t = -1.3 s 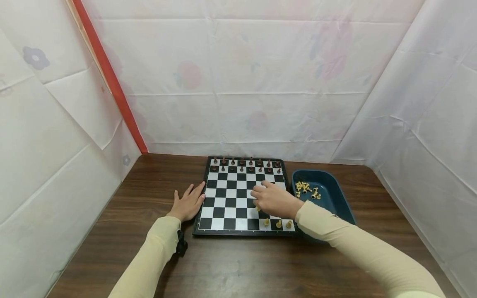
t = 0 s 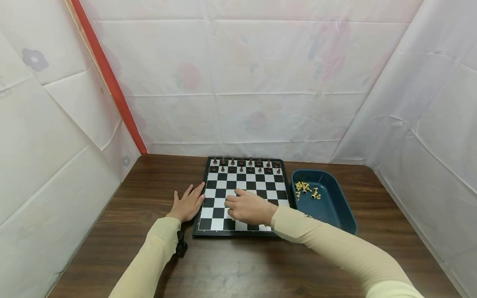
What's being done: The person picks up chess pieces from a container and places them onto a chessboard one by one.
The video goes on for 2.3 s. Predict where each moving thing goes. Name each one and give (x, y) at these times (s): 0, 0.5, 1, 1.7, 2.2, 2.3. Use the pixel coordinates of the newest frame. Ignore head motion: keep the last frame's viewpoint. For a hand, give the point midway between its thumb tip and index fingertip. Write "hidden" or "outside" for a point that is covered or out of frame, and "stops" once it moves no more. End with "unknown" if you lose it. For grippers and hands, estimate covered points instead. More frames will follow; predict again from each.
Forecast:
right hand: (228, 214) (221, 221) (221, 221) (228, 211) (243, 198) (245, 196)

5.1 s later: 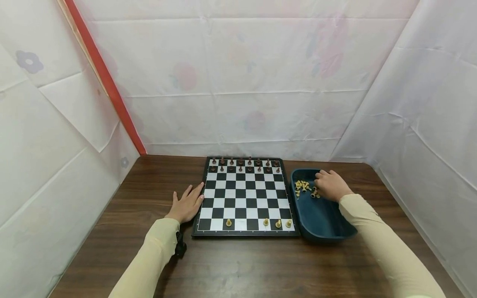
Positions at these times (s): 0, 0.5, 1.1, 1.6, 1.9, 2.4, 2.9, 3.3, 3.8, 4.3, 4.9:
gold chess pawn: (318, 195) (318, 195) (318, 196) (319, 194) (316, 191) (312, 186) (309, 185) (303, 187) (295, 192) (290, 202) (286, 211)
right hand: (312, 190) (315, 192) (315, 195) (315, 192) (313, 189) (308, 186) (304, 186) (298, 187) (291, 192) (284, 200) (280, 211)

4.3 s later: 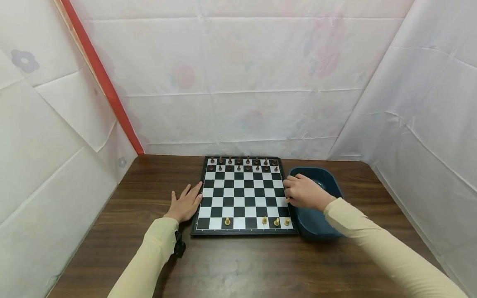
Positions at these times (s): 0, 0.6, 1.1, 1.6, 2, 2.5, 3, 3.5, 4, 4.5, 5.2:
gold chess pawn: (288, 200) (284, 209) stops
right hand: (282, 199) (278, 209) (278, 210) (282, 201) (288, 193) (294, 187) (295, 188) (293, 193) (292, 194) (291, 194) (299, 192)

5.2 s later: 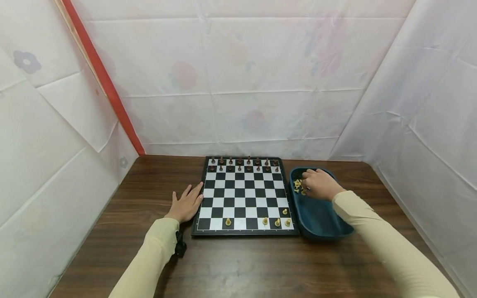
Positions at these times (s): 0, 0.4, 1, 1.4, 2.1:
gold chess rook: (303, 193) (307, 190) (303, 186) (287, 190) (271, 193)
right hand: (299, 192) (301, 191) (294, 188) (283, 191) (266, 193)

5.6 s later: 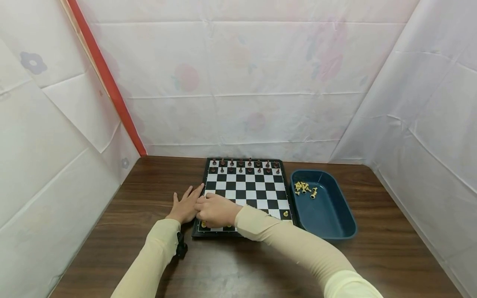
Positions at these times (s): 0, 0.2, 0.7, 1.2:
right hand: (195, 221) (195, 221) (202, 218) (216, 209)

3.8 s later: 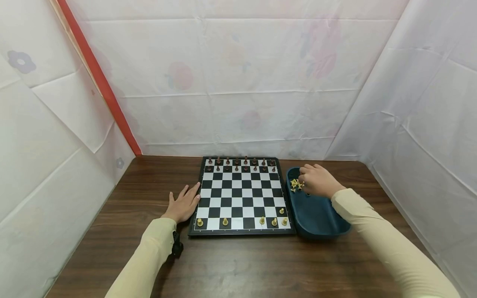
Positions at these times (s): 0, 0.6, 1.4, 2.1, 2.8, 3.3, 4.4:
tall gold chess piece: hidden (309, 191) (309, 191) (308, 191) (304, 190) (303, 184) (281, 186)

